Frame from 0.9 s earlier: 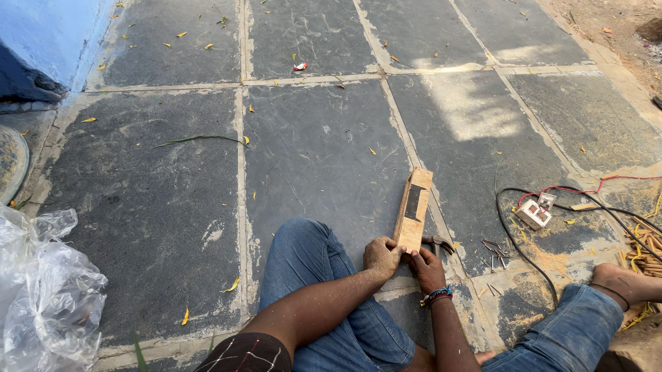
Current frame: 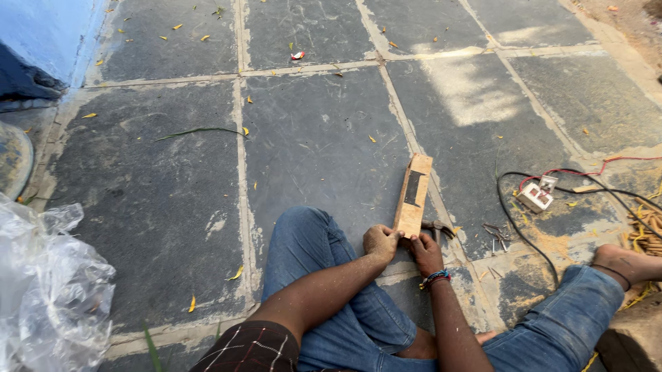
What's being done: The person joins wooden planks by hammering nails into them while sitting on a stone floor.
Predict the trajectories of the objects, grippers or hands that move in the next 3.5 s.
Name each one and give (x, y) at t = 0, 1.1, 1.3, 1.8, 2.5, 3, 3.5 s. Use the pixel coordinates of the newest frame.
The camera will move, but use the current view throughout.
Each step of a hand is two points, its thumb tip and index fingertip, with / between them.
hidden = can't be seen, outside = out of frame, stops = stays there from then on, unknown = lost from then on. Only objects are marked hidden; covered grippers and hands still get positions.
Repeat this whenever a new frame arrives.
right hand: (410, 235)/(404, 238) (417, 231)/(413, 229) (417, 232)/(413, 230) (418, 240)/(418, 239) (431, 255)/(428, 252) (417, 247)/(412, 245) (410, 246)/(409, 246)

